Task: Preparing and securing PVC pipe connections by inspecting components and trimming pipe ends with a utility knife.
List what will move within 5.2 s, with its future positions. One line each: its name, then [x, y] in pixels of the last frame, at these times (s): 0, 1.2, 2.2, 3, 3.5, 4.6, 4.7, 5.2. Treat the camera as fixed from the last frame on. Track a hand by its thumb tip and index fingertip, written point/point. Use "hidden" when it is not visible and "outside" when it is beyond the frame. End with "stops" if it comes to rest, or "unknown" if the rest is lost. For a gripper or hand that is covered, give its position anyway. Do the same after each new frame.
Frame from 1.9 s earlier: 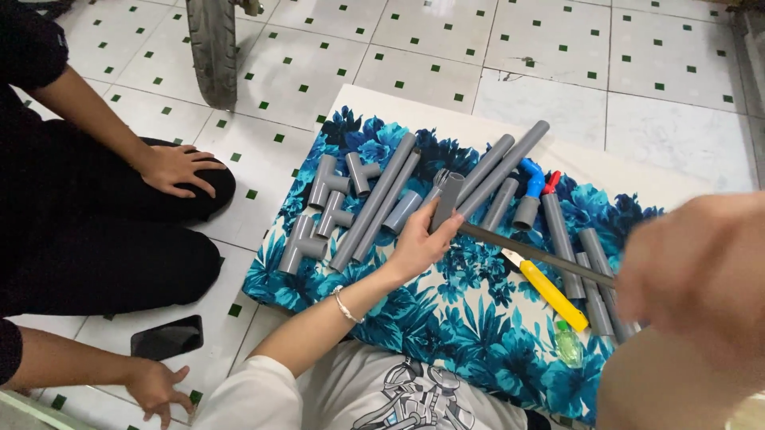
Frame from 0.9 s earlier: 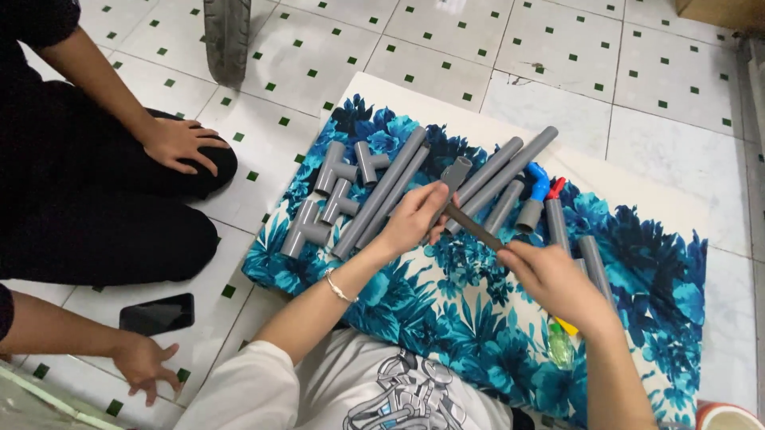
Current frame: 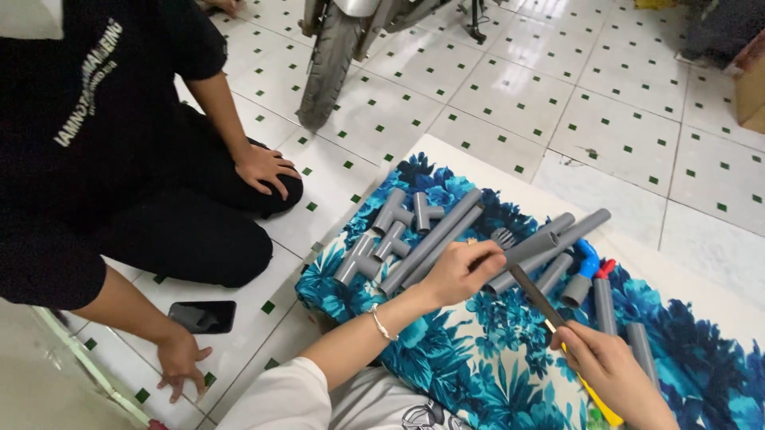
short gray PVC pipe: [509, 256] [504, 272] [501, 277] [502, 275] [497, 269] [500, 285] [506, 285] [492, 263]
long dark metal saw blade: [555, 320] [560, 350] [557, 349] [557, 355] [553, 350] [549, 363] [553, 364] [540, 351]
left hand: [505, 262]/[503, 266] [507, 266]/[523, 279] [504, 269]/[520, 283] [503, 268]/[509, 288] [497, 263]/[508, 260] [505, 281]/[497, 295] [508, 282]/[500, 296] [505, 267]/[505, 272]
right hand: [563, 331]/[556, 358] [556, 350]/[557, 382] [554, 348]/[558, 383] [556, 356]/[555, 387] [553, 352]/[552, 384] [550, 365]/[549, 397] [551, 366]/[551, 399] [537, 352]/[520, 356]

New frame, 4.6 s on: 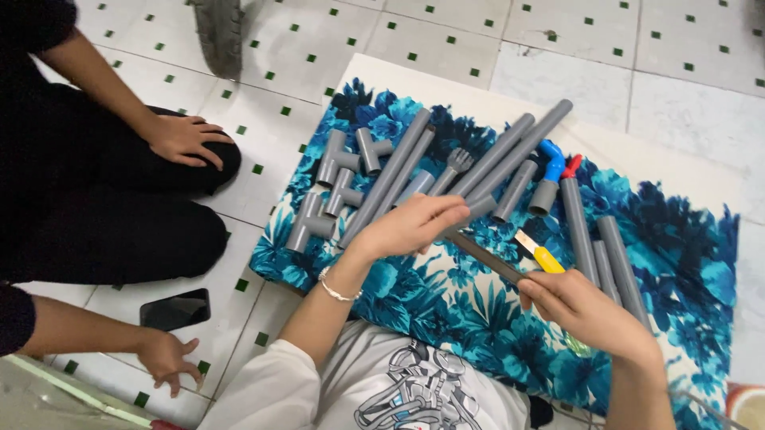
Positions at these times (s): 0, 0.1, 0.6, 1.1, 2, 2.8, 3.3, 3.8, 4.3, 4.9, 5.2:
short gray PVC pipe: [460, 217] [466, 217] [447, 196] [446, 192] [431, 197] [432, 196] [441, 208] [442, 205] [447, 208] [445, 206] [464, 185]
long dark metal saw blade: [522, 282] [527, 282] [511, 274] [514, 269] [499, 276] [489, 279] [501, 287] [499, 279] [503, 280] [533, 273] [536, 266]
left hand: [464, 213]/[459, 228] [466, 214]/[462, 229] [460, 198]/[462, 203] [460, 193]/[459, 202] [418, 173]/[457, 188] [422, 179]/[455, 180] [450, 202]/[454, 206] [450, 190]/[448, 213] [452, 192]/[461, 209] [439, 187]/[466, 207] [449, 196]/[461, 198]
right hand: [523, 285]/[526, 314] [525, 285]/[529, 315] [508, 276]/[493, 282] [518, 276]/[507, 286] [504, 296]/[496, 245] [492, 301]/[488, 249] [508, 303]/[487, 254] [502, 286]/[482, 246] [497, 284]/[484, 246] [509, 269]/[517, 234] [515, 261]/[528, 226]

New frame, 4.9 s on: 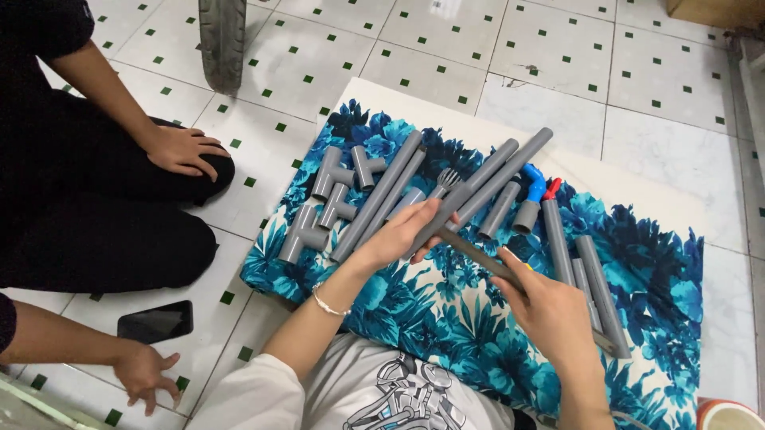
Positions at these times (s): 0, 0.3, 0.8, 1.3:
short gray PVC pipe: [436, 221] [455, 201] [449, 241] [421, 266]
long dark metal saw blade: [520, 287] [523, 280] [531, 297] [504, 320]
left hand: [432, 202]/[457, 222] [442, 211]/[453, 213] [216, 227]/[279, 243] [416, 253]/[425, 245]
right hand: [497, 283]/[505, 249] [504, 275]/[516, 241] [512, 294]/[520, 270] [499, 336]/[496, 308]

